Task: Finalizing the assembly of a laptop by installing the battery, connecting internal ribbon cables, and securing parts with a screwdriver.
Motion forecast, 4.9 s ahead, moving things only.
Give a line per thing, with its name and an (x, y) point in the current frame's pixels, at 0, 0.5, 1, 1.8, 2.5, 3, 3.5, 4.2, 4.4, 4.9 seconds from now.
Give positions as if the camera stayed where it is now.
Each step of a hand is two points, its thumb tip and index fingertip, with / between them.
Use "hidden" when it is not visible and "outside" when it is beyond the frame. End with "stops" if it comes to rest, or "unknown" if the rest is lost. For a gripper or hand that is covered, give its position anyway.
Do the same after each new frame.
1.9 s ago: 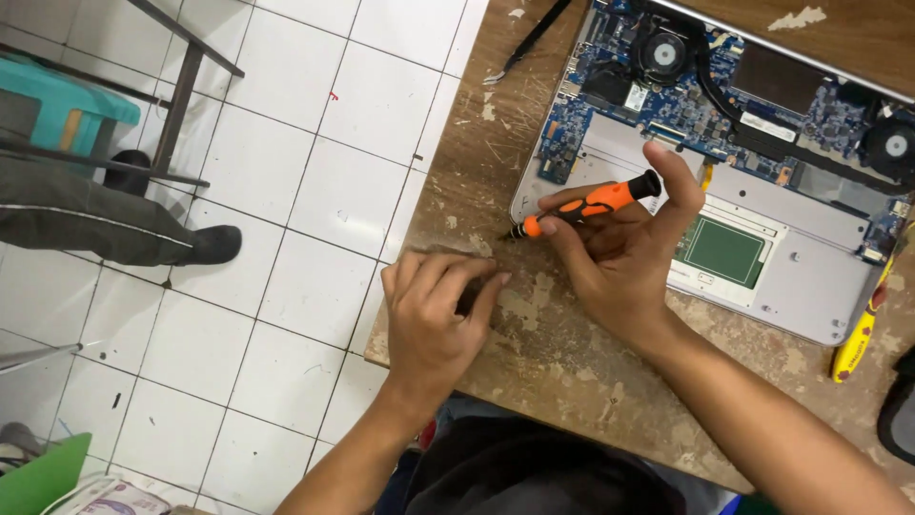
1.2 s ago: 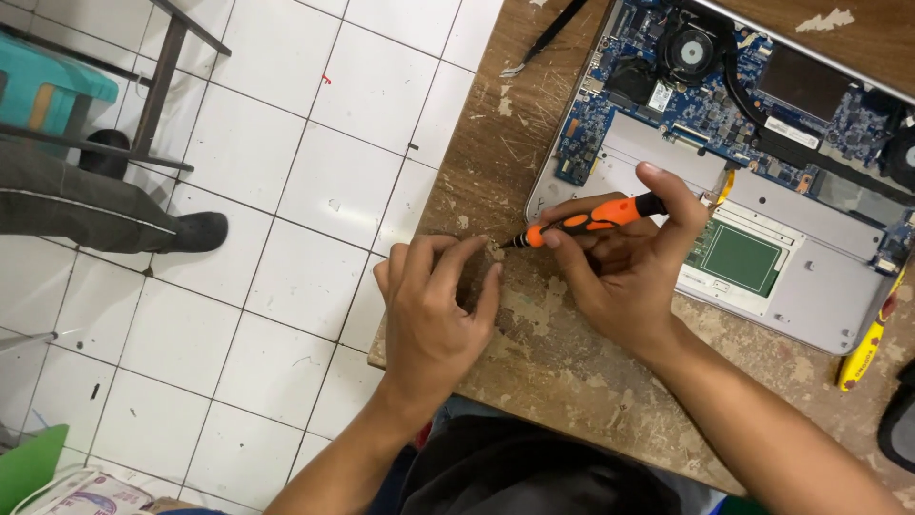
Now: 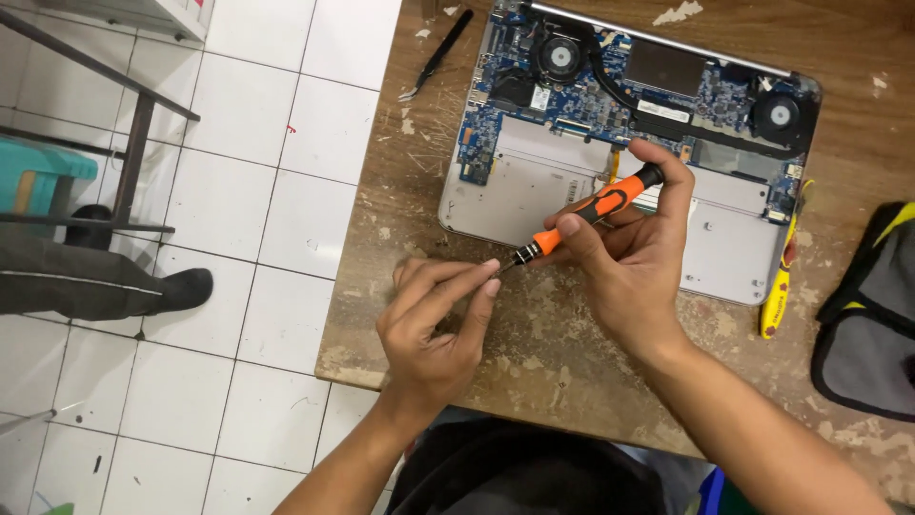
orange and black screwdriver: (586, 215) (547, 217) (481, 208) (594, 250) (652, 283) (677, 311) (681, 308) (723, 275) (786, 232) (857, 189)
tiny screw: hidden hidden hidden (508, 286) (583, 301) (621, 308) (623, 302) (636, 257) (671, 225) (765, 185)
left hand: (495, 281)/(493, 264) (436, 276)/(426, 270) (429, 273)/(405, 253) (509, 291)/(504, 285) (581, 313)/(579, 300) (614, 319)/(611, 307) (618, 314)/(619, 302) (665, 286)/(665, 251) (691, 278)/(701, 253) (670, 235)/(676, 202)
right hand: (566, 215)/(627, 156) (520, 228)/(582, 161) (456, 224)/(499, 159) (575, 256)/(633, 199) (646, 284)/(691, 246) (685, 311)/(730, 287) (685, 309)/(730, 287) (734, 275)/(776, 256) (794, 227)/(865, 199) (803, 184)/outside

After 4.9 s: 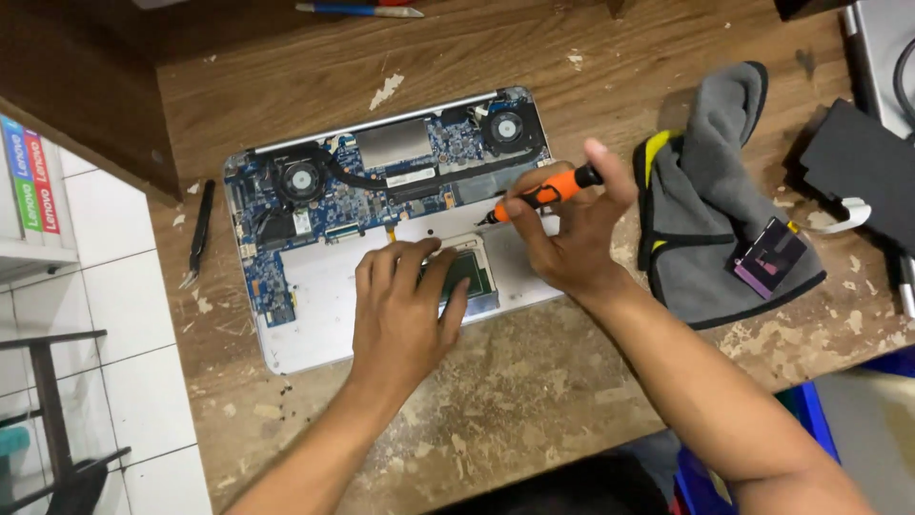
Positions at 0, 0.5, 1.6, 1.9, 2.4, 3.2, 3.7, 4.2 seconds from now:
orange and black screwdriver: (542, 195) (560, 191) (519, 200) (514, 205) (509, 202) (523, 183) (517, 187) (513, 196)
tiny screw: (476, 225) (498, 193) hidden hidden hidden hidden hidden hidden
left hand: (464, 279)/(451, 251) (469, 291)/(465, 241) (483, 295)/(471, 240) (483, 295)/(470, 237) (479, 293)/(472, 231) (482, 279)/(453, 224) (474, 274)/(461, 248) (463, 269)/(458, 254)
right hand: (514, 201)/(583, 157) (527, 203)/(597, 181) (496, 223)/(533, 162) (496, 229)/(519, 174) (488, 225)/(511, 171) (498, 204)/(549, 132) (494, 200)/(545, 126) (486, 213)/(540, 141)

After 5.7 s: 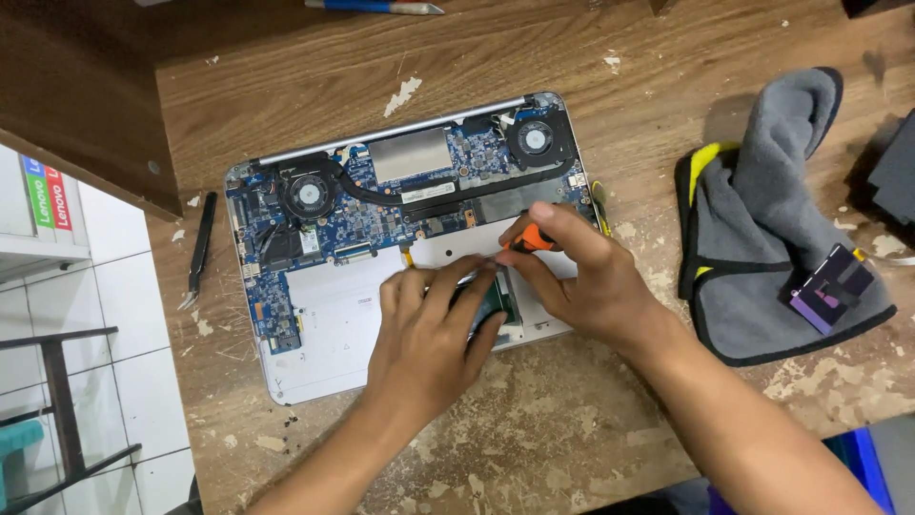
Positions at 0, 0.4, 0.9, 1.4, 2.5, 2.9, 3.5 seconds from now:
orange and black screwdriver: (528, 237) (517, 241) (511, 242) (508, 254) (560, 242) (557, 266) (430, 358)
left hand: (500, 312)/(493, 268) (498, 313)/(494, 268) (501, 313)/(496, 267) (499, 313)/(491, 279) (503, 342)/(491, 330) (495, 341)/(483, 353) (255, 491)/(239, 467)
right hand: (506, 255)/(532, 200) (502, 257)/(510, 208) (504, 262)/(489, 211) (495, 259)/(499, 217) (534, 256)/(591, 204) (523, 279)/(593, 231) (412, 379)/(431, 295)

